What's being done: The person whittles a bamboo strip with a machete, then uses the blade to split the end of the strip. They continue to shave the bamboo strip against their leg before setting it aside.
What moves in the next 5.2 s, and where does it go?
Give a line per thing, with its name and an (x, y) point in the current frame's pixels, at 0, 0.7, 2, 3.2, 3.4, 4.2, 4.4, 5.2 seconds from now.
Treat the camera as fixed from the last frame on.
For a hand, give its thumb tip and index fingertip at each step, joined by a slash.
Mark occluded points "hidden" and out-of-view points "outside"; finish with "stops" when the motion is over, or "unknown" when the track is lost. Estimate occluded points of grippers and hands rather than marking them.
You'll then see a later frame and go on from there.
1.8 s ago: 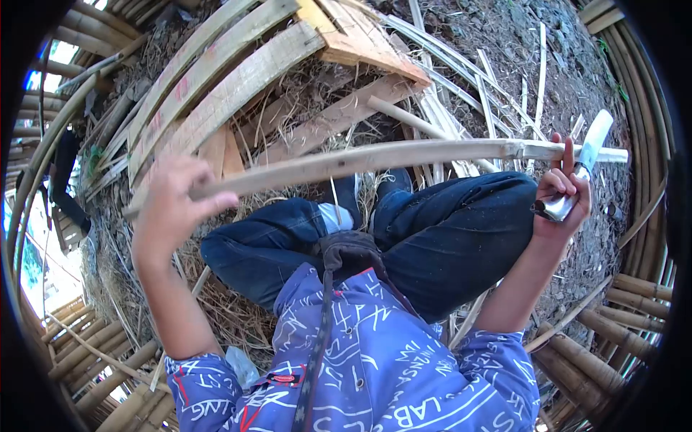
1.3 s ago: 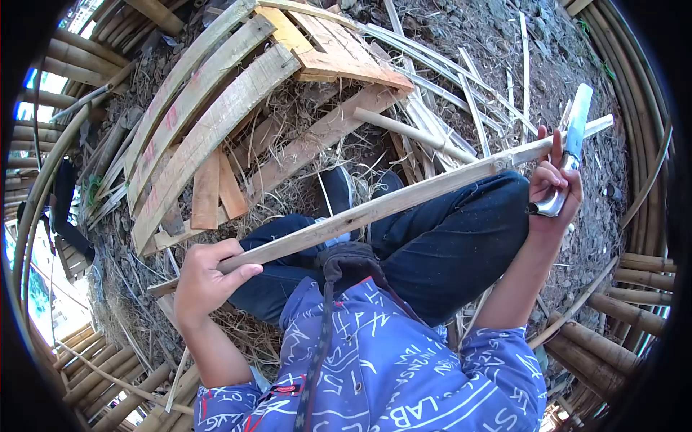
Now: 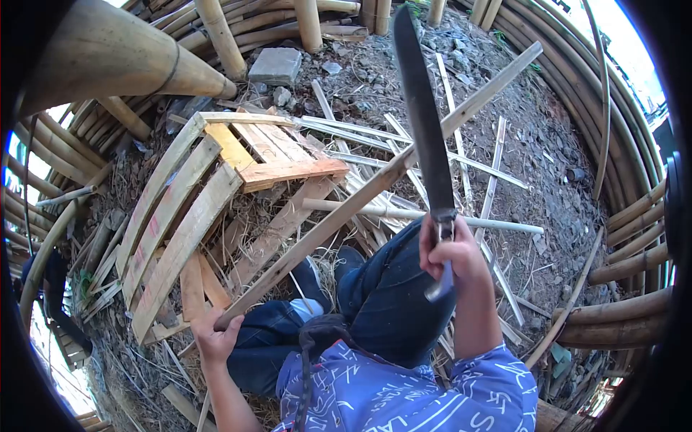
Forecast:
long bamboo strip: (368, 192) (397, 247) (381, 250) (379, 253) (378, 251) (374, 257) stops
machete with metal handle: (430, 151) (464, 195) (449, 204) (449, 204) (436, 212) (447, 208) (434, 216) (446, 206)
left hand: (241, 313)/(226, 317) (231, 341)/(205, 342) (216, 353)/(191, 346) (214, 356)/(189, 348) (211, 352)/(185, 346) (219, 356)/(192, 349) (210, 353)/(184, 350) (218, 357)/(191, 350)
right hand: (432, 252)/(425, 239) (444, 251)/(451, 252) (449, 256)/(452, 251) (440, 257)/(445, 246) (439, 264)/(440, 253) (441, 262)/(442, 244) (439, 271)/(433, 245) (441, 265)/(439, 242)

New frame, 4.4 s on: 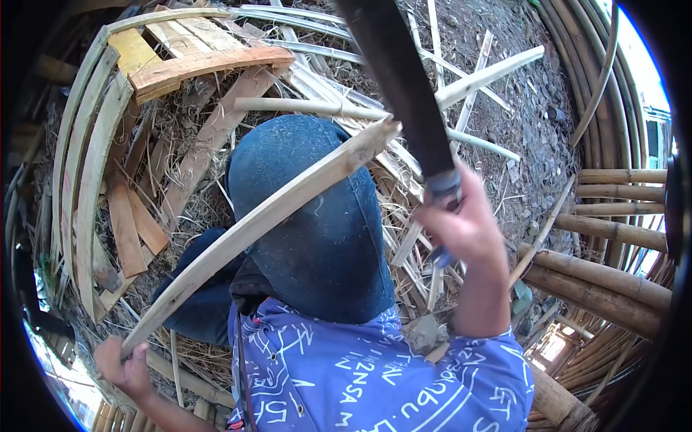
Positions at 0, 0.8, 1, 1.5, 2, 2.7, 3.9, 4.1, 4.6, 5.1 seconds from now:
long bamboo strip: (324, 173) (319, 175) (320, 170) (320, 170) (311, 164) (305, 153) (302, 155) (298, 143) stops
machete with metal handle: (422, 121) (442, 109) (425, 124) (433, 119) (439, 115) (452, 119) (467, 122) (464, 117) (441, 118) (440, 112)
left hand: (140, 336)/(117, 338) (150, 340)/(122, 337) (143, 337)/(117, 332) (148, 340)/(119, 333) (148, 333)/(123, 341) (151, 329)/(125, 334) (152, 325)/(126, 334) (155, 328)/(129, 334) (149, 325)/(128, 319) (142, 327)/(115, 320)
right hand: (425, 208)/(415, 165) (428, 198)/(424, 161) (425, 212)/(417, 171) (426, 207)/(423, 163) (424, 201)/(421, 163) (426, 210)/(428, 153) (438, 214)/(449, 154) (429, 206)/(437, 171) (422, 194)/(425, 184) (417, 184)/(423, 171)

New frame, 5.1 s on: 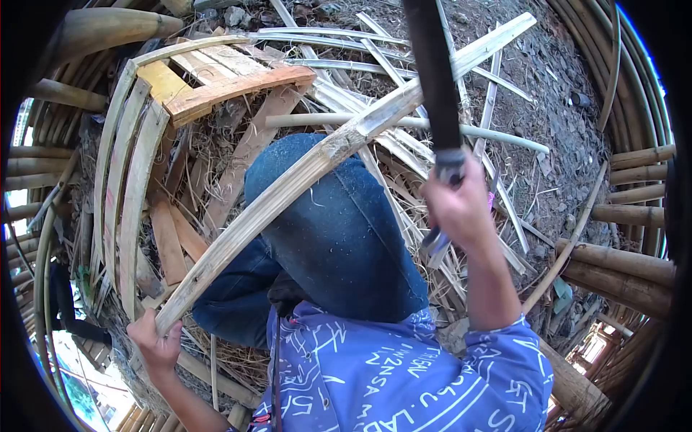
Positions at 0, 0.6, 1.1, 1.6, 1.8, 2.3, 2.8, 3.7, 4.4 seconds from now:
long bamboo strip: (327, 156) (324, 150) (325, 148) (330, 145) (330, 147) (326, 139) (320, 136) (331, 133) (336, 171)
machete with metal handle: (442, 108) (399, 130) (425, 112) (412, 125) (440, 113) (408, 138) (404, 142) (489, 104) (485, 93)
left hand: (180, 321)/(154, 316) (181, 323)/(159, 323) (190, 320)/(165, 318) (171, 314)/(162, 312) (163, 315)/(159, 311) (170, 310)/(166, 308) (167, 307)/(164, 299) (191, 311)/(166, 311) (167, 303)/(138, 302)
right hand: (430, 179)/(433, 166) (400, 205)/(404, 188) (418, 193)/(413, 172) (411, 198)/(414, 177) (424, 185)/(427, 160) (408, 217)/(406, 188) (415, 224)/(415, 188) (463, 177)/(472, 163) (444, 155)/(454, 138)

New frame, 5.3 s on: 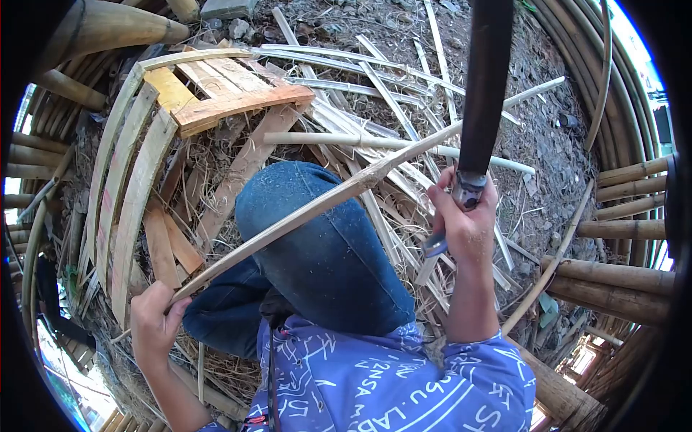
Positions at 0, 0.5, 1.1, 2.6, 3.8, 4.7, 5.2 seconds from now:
long bamboo strip: (342, 193) (341, 190) (340, 187) (327, 176) (312, 181) (303, 185) (293, 194)
machete with metal handle: (480, 124) (443, 144) (447, 138) (416, 152) (386, 176) (391, 163) (373, 173)
left hand: (189, 297)/(170, 299) (184, 306)/(168, 307) (189, 307)/(175, 311) (179, 308)/(165, 315) (184, 301)/(166, 313) (187, 299)/(169, 311) (195, 293)/(175, 304)
right hand: (436, 186)/(443, 174) (435, 205)/(437, 176) (426, 192)/(433, 185) (401, 217)/(403, 190) (380, 242)/(378, 202) (376, 238)/(377, 204) (360, 242)/(362, 195)

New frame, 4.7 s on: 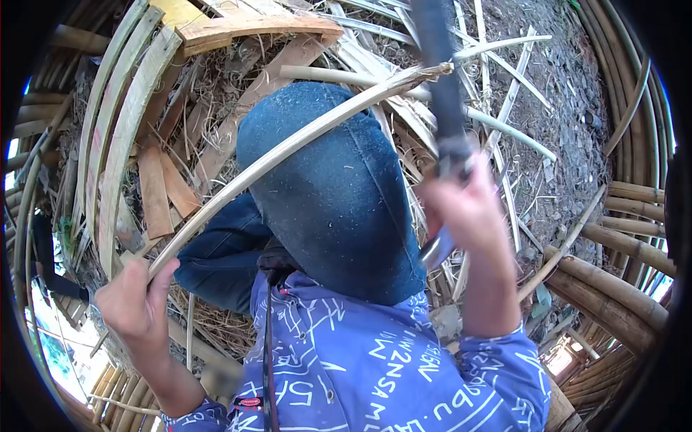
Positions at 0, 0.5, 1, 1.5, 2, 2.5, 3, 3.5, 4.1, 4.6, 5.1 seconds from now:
long bamboo strip: (333, 118) (322, 126) (306, 135) (293, 140) (274, 154) (276, 163) (295, 168) (285, 138) (273, 150) (265, 161) (254, 156)
machete with metal handle: (448, 108) (432, 113) (411, 125) (414, 122) (432, 99) (412, 109) (460, 99) (449, 109) (419, 134) (427, 121) (446, 103)
left hand: (171, 259)/(147, 276) (181, 251)/(153, 268) (190, 244)/(161, 265) (191, 244)/(163, 264) (203, 242)/(173, 260) (162, 287)/(142, 278) (178, 294)/(160, 307) (179, 283)/(163, 298) (180, 279)/(163, 296) (187, 276)/(164, 292) (188, 254)/(170, 270)
right hand: (420, 196)/(420, 155) (406, 198)/(410, 139) (396, 208)/(403, 142) (399, 204)/(407, 158) (413, 183)/(416, 113) (392, 198)/(399, 129) (429, 185)/(438, 137) (427, 190)/(431, 149) (412, 225)/(411, 163) (418, 208)/(419, 148) (426, 185)/(436, 147)

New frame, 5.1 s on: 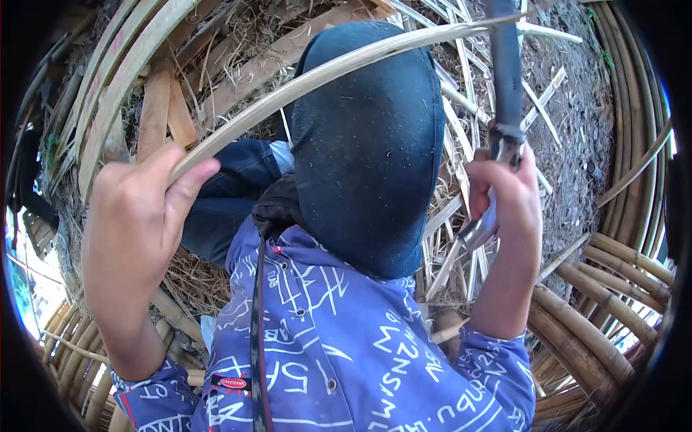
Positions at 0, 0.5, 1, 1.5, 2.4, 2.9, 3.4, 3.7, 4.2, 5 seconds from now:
long bamboo strip: (330, 71) (342, 70) (332, 75) (327, 77) (277, 111) (279, 111) (280, 108) (282, 95) (261, 104) (221, 142)
machete with metal handle: (507, 97) (512, 97) (501, 99) (500, 97) (441, 104) (444, 114) (453, 118) (463, 118) (445, 120) (414, 112)
left hand: (207, 161)/(172, 180) (216, 159)/(180, 175) (231, 163)/(191, 180) (239, 144)/(215, 151) (144, 242)/(119, 225) (129, 254)/(107, 268) (138, 234)/(112, 252) (146, 225)/(120, 241) (158, 214)/(125, 232) (169, 204)/(143, 210)
right hand: (472, 162)/(483, 133) (475, 158)/(488, 128) (464, 181)/(477, 121) (458, 165)/(472, 129) (412, 198)/(427, 141) (417, 215)/(432, 141) (431, 212)/(444, 166) (436, 209)/(446, 146) (417, 219)/(426, 162) (372, 214)/(388, 145)

